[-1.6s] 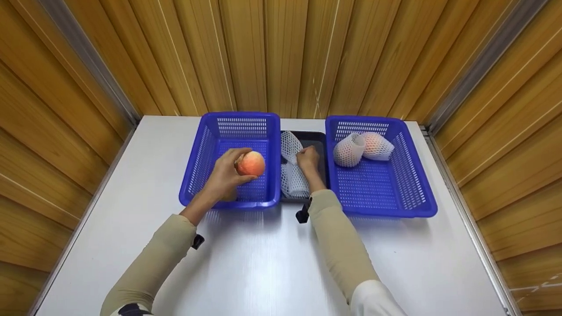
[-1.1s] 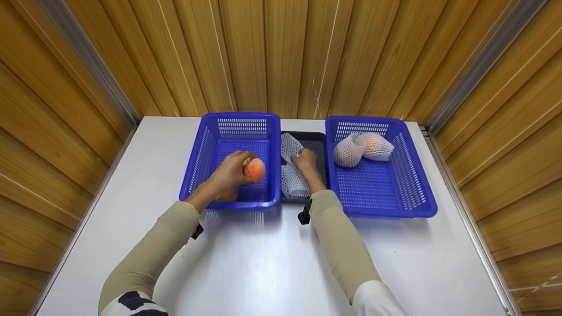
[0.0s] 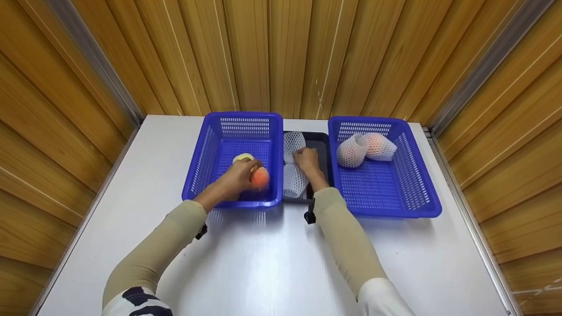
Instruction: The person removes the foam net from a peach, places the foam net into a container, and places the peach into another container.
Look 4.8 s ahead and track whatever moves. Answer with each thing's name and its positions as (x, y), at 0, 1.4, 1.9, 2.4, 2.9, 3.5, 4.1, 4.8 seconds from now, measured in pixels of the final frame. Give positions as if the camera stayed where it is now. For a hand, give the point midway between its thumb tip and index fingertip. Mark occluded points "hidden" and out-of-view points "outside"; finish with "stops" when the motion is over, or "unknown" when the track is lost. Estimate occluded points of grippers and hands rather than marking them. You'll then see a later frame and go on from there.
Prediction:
left hand: (266, 180) (267, 188) (267, 185) (263, 184) (268, 180) (281, 184) (302, 191) (316, 204)
right hand: (301, 155) (286, 148) (291, 157) (298, 166) (304, 166) (327, 164) (345, 162) (358, 160)

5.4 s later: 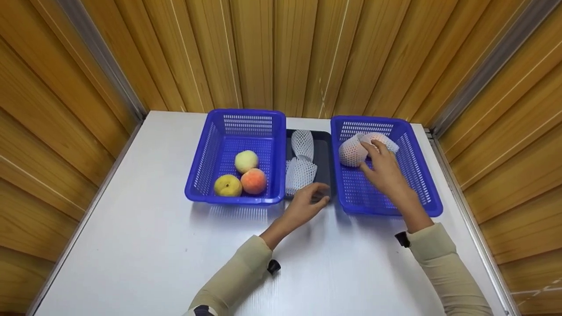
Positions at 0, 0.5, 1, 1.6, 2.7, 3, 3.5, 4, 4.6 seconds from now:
left hand: (333, 197) (345, 192) stops
right hand: (366, 155) (363, 147) (363, 139) (365, 139) (352, 140) (350, 144) (348, 151) (352, 143) (348, 151)

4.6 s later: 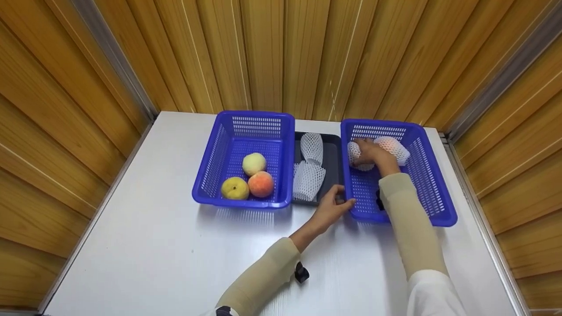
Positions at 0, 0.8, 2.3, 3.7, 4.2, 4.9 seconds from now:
yellow peach: (361, 155) (362, 155) (363, 141) (383, 165) (379, 176) (363, 188)
white foam net: (358, 154) (360, 155) (361, 142) (380, 166) (376, 177) (361, 188)
left hand: (358, 199) (358, 199) (358, 199) (358, 199) (357, 199) (343, 205)
right hand: (358, 155) (361, 153) (363, 140) (382, 162) (377, 174) (361, 187)

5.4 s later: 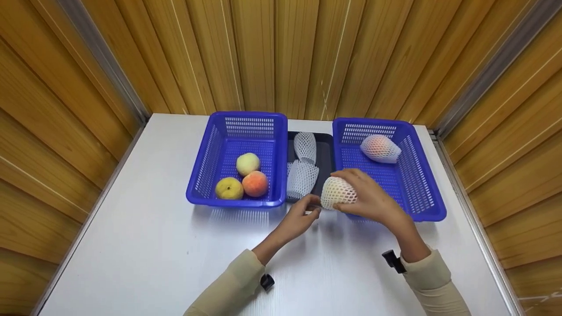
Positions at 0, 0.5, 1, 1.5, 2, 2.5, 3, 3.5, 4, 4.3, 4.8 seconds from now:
yellow peach: (340, 193) (322, 205) (313, 214) (314, 222) (314, 223) (311, 221) (309, 222) (310, 222) (306, 222) stops
white foam net: (338, 194) (320, 207) (312, 215) (312, 223) (312, 224) (309, 221) (308, 221) (309, 219) (304, 221) stops
left hand: (327, 209) (313, 212) (305, 215) (304, 217) (300, 217) (301, 216) (300, 218) (296, 218) stops
right hand: (337, 194) (319, 208) (312, 217) (312, 225) (313, 226) (311, 221) (309, 218) (308, 208) (298, 223) (301, 226) (304, 226)

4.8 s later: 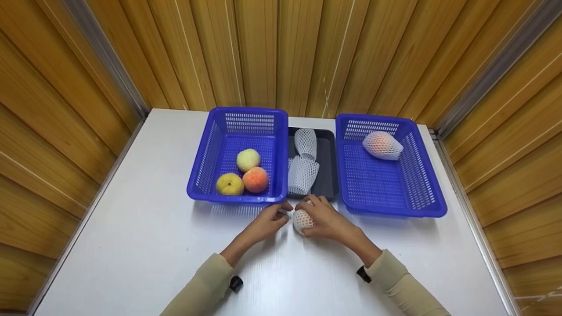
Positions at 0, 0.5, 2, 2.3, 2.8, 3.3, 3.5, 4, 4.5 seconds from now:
yellow peach: (306, 220) (312, 204) (313, 196) (310, 196) (309, 193) (303, 189) (303, 189) (300, 187) (296, 187)
white foam net: (305, 220) (310, 205) (311, 196) (309, 196) (307, 193) (303, 188) stops
left hand: (295, 217) (300, 223) (304, 202) (307, 200) (307, 199) (305, 194) stops
right hand: (304, 224) (309, 205) (314, 191) (312, 191) (312, 188) stops

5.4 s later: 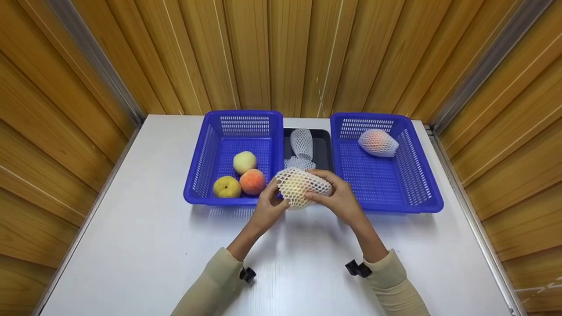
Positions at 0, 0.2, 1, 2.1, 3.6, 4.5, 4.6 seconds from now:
yellow peach: (294, 189) (294, 189) (281, 187) (242, 175) stops
white foam net: (302, 187) (303, 187) (316, 183) (325, 166) (302, 164) (304, 168) (307, 169)
left hand: (296, 192) (295, 192) (285, 188) (247, 175) stops
right hand: (311, 187) (312, 189) (327, 182) (340, 167) (310, 171) (310, 178) (311, 183)

